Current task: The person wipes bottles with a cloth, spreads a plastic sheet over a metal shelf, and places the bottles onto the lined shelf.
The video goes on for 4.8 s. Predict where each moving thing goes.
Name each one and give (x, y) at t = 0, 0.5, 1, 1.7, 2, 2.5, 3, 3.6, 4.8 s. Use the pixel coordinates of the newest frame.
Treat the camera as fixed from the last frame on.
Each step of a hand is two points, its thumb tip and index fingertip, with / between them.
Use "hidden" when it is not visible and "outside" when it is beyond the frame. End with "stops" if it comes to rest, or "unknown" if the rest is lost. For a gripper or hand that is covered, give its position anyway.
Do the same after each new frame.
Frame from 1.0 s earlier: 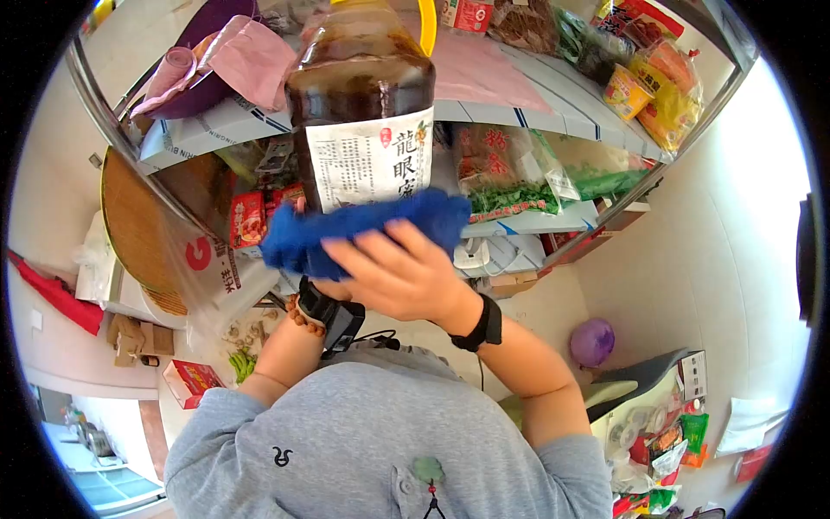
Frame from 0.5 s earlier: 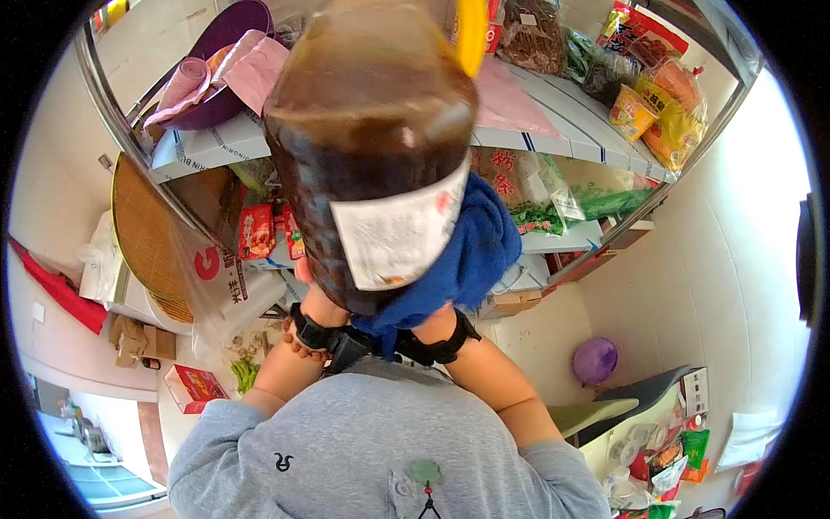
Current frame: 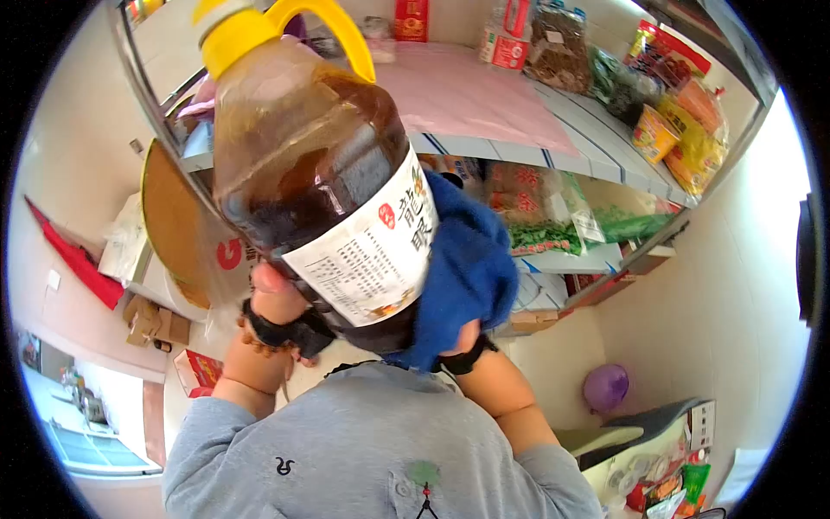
dark honey jug with yellow cap and handle: (327, 188) (350, 200) (329, 209) (315, 217) (332, 214) (382, 220) (439, 94) outside (460, 5)
dark blue cloth: (460, 266) (506, 292) (447, 329) (575, 120) (564, 144) stops
left hand: (271, 272)/(321, 213) (284, 263)/(366, 201) (329, 303)/(363, 238) (277, 281)/(334, 227) (284, 272)/(347, 223) (354, 272)/(412, 204) (401, 109)/(381, 45) outside (457, 17)/(449, 6)
right hand: (444, 271)/(456, 230) (454, 251)/(451, 221) (442, 246)/(427, 228) (584, 74)/(590, 74) (527, 49)/(527, 42) (410, 96)/(423, 138) outside outside outside

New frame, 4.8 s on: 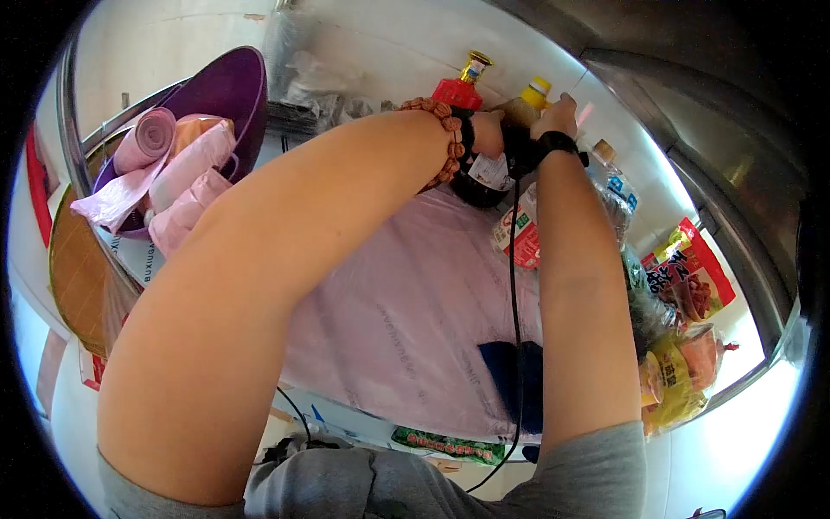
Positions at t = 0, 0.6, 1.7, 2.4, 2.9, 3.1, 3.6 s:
dark honey jug with yellow cap and handle: (506, 143) (507, 156) (517, 142) (524, 156) stops
dark blue cloth: (519, 385) (519, 385) (519, 385) (519, 385) (519, 385) (519, 385) (532, 395)
clear bottle with red handle and label: (529, 221) (529, 221) (560, 191) (557, 187) (560, 188) (567, 193) (572, 201)
left hand: (493, 157)/(492, 136) (510, 164)/(504, 138) (521, 200)/(538, 156) (531, 236)/(548, 193) (528, 237)/(543, 186) (528, 243)/(543, 193) (516, 321)/(522, 291)
right hand: (539, 100)/(560, 101) (609, 103)/(604, 97) (593, 173)/(591, 156) (577, 166)/(582, 152) (566, 187)/(588, 160) (572, 200)/(583, 176) (566, 391)/(545, 352)

